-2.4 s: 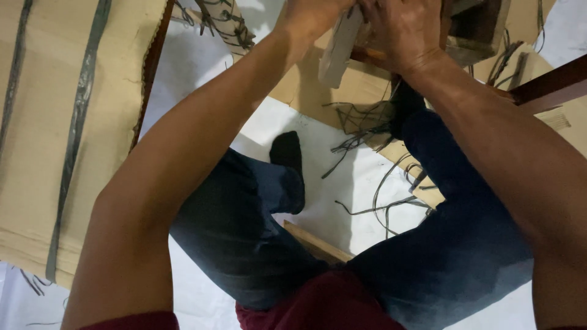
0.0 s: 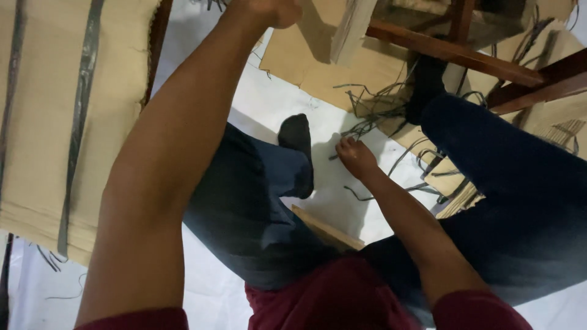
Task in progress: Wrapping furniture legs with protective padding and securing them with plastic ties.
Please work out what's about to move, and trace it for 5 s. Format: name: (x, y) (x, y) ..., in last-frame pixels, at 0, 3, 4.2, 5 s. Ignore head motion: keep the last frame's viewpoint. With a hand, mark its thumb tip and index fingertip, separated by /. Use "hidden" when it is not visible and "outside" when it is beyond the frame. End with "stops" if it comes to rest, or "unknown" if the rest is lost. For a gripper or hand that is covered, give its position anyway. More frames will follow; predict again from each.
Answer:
gray plastic tie: (350, 140) hidden (352, 26) (355, 37)
left hand: (293, 4)/outside (362, 4)/outside (315, 15)/(314, 13) (334, 49)/(334, 46)
right hand: (345, 154)/(343, 148) outside (367, 60)/(362, 51) (356, 32)/(362, 31)

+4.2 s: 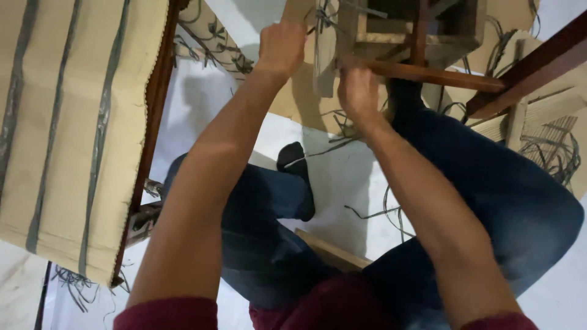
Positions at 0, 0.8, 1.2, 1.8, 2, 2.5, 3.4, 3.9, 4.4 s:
left hand: (297, 40)/(297, 38) (314, 65)/(314, 63) (319, 67)/(324, 64) (312, 31)/(314, 25) (318, 41)/(320, 35) (327, 38)/(328, 54) (298, 29)/(304, 33) (312, 43)/(309, 38) (317, 41)/(317, 44)
right hand: (348, 72)/(342, 65) (331, 48)/(336, 47) (332, 46)/(334, 40) (325, 52)/(321, 42) (326, 53)/(324, 45) (332, 49)/(332, 46) (342, 45)/(352, 35) (331, 41)/(333, 46) (323, 52)/(319, 58)

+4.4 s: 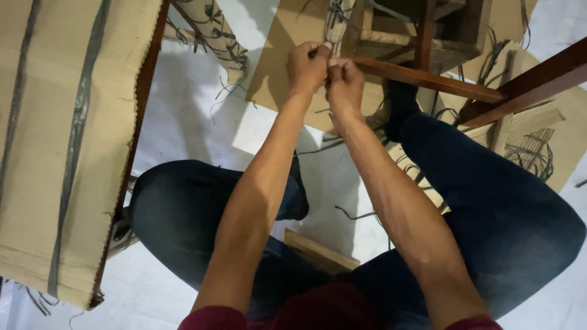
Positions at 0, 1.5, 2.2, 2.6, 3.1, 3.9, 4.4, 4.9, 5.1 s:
gray plastic tie: (319, 150) (319, 150) (319, 150) (324, 146) (319, 128) (329, 119) (339, 133) (342, 106) (346, 103)
left hand: (327, 45)/(326, 48) (332, 50)/(332, 46) (320, 68)/(321, 65) (312, 161)/(309, 152) (308, 117)/(308, 118) (298, 94)/(303, 91) (324, 89)/(306, 65) (318, 67)/(319, 62) (323, 52)/(332, 58)
right hand: (334, 59)/(329, 64) (345, 46)/(337, 58) (369, 88)/(362, 95) (346, 145)/(348, 141) (328, 133)/(325, 135) (354, 86)/(347, 88) (344, 99)/(340, 100) (351, 72)/(345, 77) (348, 72)/(343, 77)

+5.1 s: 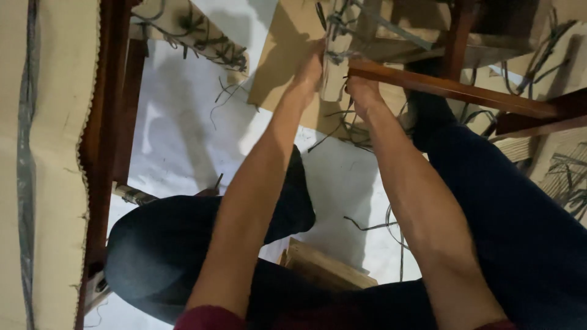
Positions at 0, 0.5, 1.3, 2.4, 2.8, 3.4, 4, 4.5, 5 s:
gray plastic tie: (348, 103) (346, 106) (330, 87) (325, 121) (324, 130) (318, 115) (326, 101) (323, 89) (325, 81)
left hand: (322, 41)/(334, 46) (322, 47)/(329, 36) (289, 45)/(303, 42) (306, 112)/(318, 111) (324, 126)/(325, 126) (302, 87)/(311, 83) (323, 83)/(318, 91) (307, 70)/(307, 79) (298, 65)/(304, 68)
right hand: (352, 63)/(345, 68) (348, 59)/(339, 66) (344, 72)/(341, 79) (340, 110)/(338, 103) (328, 101)/(326, 95) (327, 108)/(322, 100) (330, 100)/(331, 97) (342, 94)/(339, 94) (348, 84)/(343, 85)

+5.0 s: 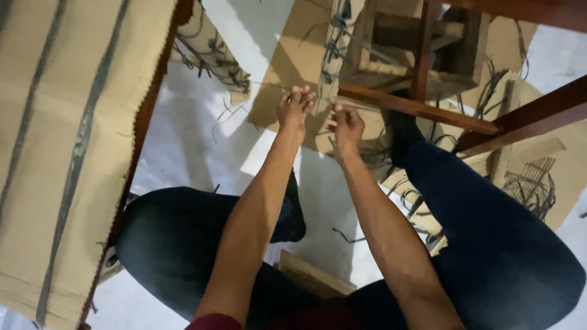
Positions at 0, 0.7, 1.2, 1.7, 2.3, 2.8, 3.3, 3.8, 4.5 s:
left hand: (298, 88)/(302, 91) (300, 109)/(305, 113) (318, 97)/(316, 103) (308, 103)/(314, 96) (313, 101)/(310, 102) (315, 102)/(317, 104) (314, 101)/(317, 105) (313, 104)/(314, 110) (301, 99)/(311, 104)
right hand: (341, 105)/(336, 107) (325, 103)/(324, 100) (320, 104)/(320, 101) (321, 102)/(319, 99) (320, 104)/(319, 104) (321, 107)/(322, 102) (320, 107)/(324, 103) (319, 103)/(324, 102) (318, 104)/(318, 106)

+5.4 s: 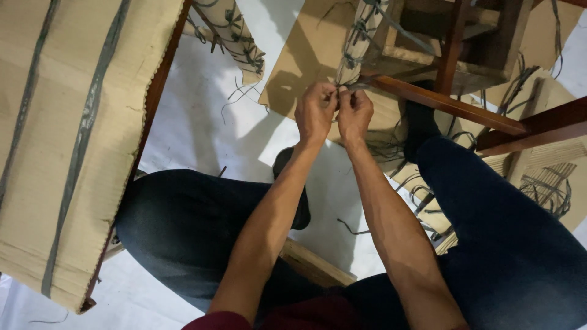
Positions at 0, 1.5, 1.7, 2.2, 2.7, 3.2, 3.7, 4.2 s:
gray plastic tie: (341, 87) (351, 86) (352, 85) (352, 66) stops
left hand: (336, 93)/(332, 89) (327, 84)/(328, 77) (326, 84)/(327, 77) (321, 110)/(317, 105) (322, 151)/(321, 150) (327, 152)/(326, 150) (348, 162)/(348, 159) (343, 164)/(342, 162)
right hand: (343, 87)/(343, 101) (385, 88)/(373, 91) (384, 86)/(373, 92) (355, 119)/(351, 125) (323, 156)/(323, 158) (325, 158)/(328, 160) (353, 182)/(355, 180) (349, 180)/(345, 179)

